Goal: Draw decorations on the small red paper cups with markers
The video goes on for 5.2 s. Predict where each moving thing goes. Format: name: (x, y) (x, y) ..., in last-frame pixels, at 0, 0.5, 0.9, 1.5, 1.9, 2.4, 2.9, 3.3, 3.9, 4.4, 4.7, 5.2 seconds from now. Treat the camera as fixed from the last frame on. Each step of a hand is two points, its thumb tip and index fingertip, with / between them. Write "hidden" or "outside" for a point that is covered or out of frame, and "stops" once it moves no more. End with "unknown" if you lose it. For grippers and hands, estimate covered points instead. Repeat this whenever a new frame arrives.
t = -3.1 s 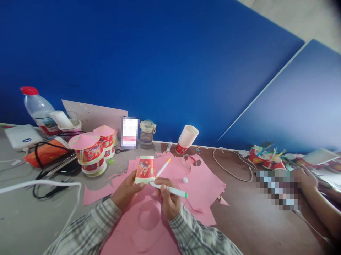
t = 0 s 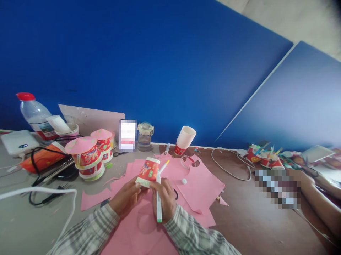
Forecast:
white marker with green end: (159, 198) (164, 201) (167, 195) (167, 195) (166, 194) (167, 194) (168, 193) (169, 192) (169, 191) (167, 197) (163, 203) (160, 202)
left hand: (140, 184)/(147, 175) (139, 184)/(145, 173) (139, 182)/(144, 173) (139, 183)/(144, 172) (139, 183)/(144, 172) (139, 183)/(144, 172) (139, 183)/(144, 173) (139, 183)/(144, 173) (137, 182)/(143, 173) (135, 180)/(140, 172) (136, 180)/(144, 173) (137, 181)/(145, 176)
right hand: (154, 187)/(149, 184) (156, 193)/(154, 182) (164, 191)/(153, 185) (161, 190)/(152, 186) (160, 190)/(152, 186) (161, 189)/(152, 186) (162, 188)/(154, 186) (163, 188)/(155, 186) (163, 186)/(155, 185) (157, 187)/(155, 180) (156, 190)/(153, 183) (154, 189)/(150, 185)

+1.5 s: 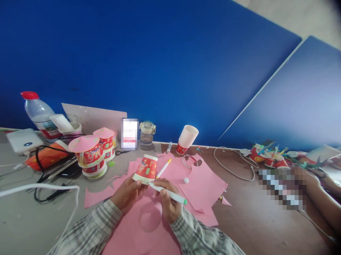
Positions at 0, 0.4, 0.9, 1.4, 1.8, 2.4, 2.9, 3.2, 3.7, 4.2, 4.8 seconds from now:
white marker with green end: (169, 193) (168, 193) (169, 192) (170, 192) (171, 191) (171, 190) (169, 196) (165, 201) (162, 201) (158, 204) (170, 198)
right hand: (163, 189)/(154, 185) (162, 189)/(154, 185) (163, 188)/(154, 184) (164, 187)/(156, 185) (165, 186)/(157, 185) (166, 185)/(157, 183) (159, 186)/(157, 179) (158, 189)/(155, 181) (156, 187)/(152, 184) (153, 191)/(147, 186) (164, 195)/(154, 186)

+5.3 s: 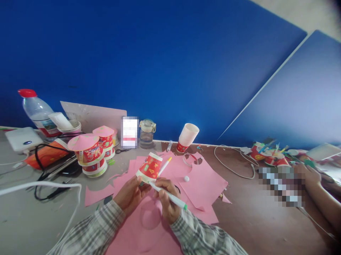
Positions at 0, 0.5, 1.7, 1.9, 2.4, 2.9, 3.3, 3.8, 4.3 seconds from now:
right hand: (162, 190)/(156, 186) (160, 189)/(154, 187) (163, 190)/(156, 186) (163, 188)/(156, 185) (163, 188)/(160, 180) (166, 188)/(161, 177) (162, 184)/(161, 175) (156, 186)/(157, 177) (155, 187)/(157, 179)

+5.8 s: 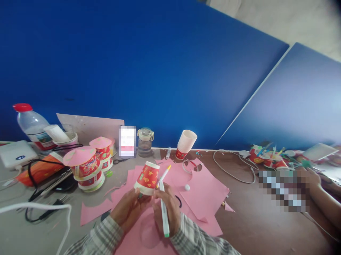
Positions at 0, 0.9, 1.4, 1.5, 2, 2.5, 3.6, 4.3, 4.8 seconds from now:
white marker with green end: (164, 210) (169, 205) (168, 205) (168, 205) (168, 204) (168, 204) hidden (167, 203) (168, 200)
right hand: (156, 203)/(155, 193) (164, 202)/(157, 193) stops

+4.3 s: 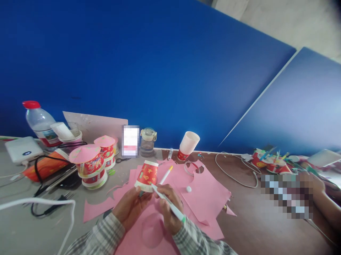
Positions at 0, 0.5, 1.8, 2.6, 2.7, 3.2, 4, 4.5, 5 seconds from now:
right hand: (163, 199)/(158, 191) (162, 195)/(158, 188) (161, 199)/(156, 191) (160, 198)/(155, 191) (161, 198)/(156, 191) (163, 200)/(158, 193) (159, 202)/(154, 196) stops

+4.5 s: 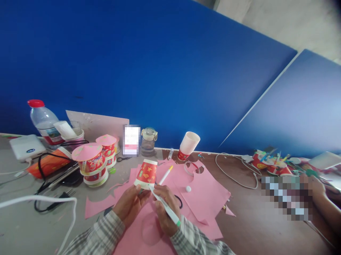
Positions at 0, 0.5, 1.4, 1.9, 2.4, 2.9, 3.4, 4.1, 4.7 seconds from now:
right hand: (157, 200)/(153, 193) (158, 199)/(153, 194) (157, 200)/(152, 195) (161, 199)/(156, 195) (160, 199)/(155, 193) (163, 197)/(158, 192) (160, 199)/(156, 193) (162, 201)/(156, 194) (160, 195)/(161, 185)

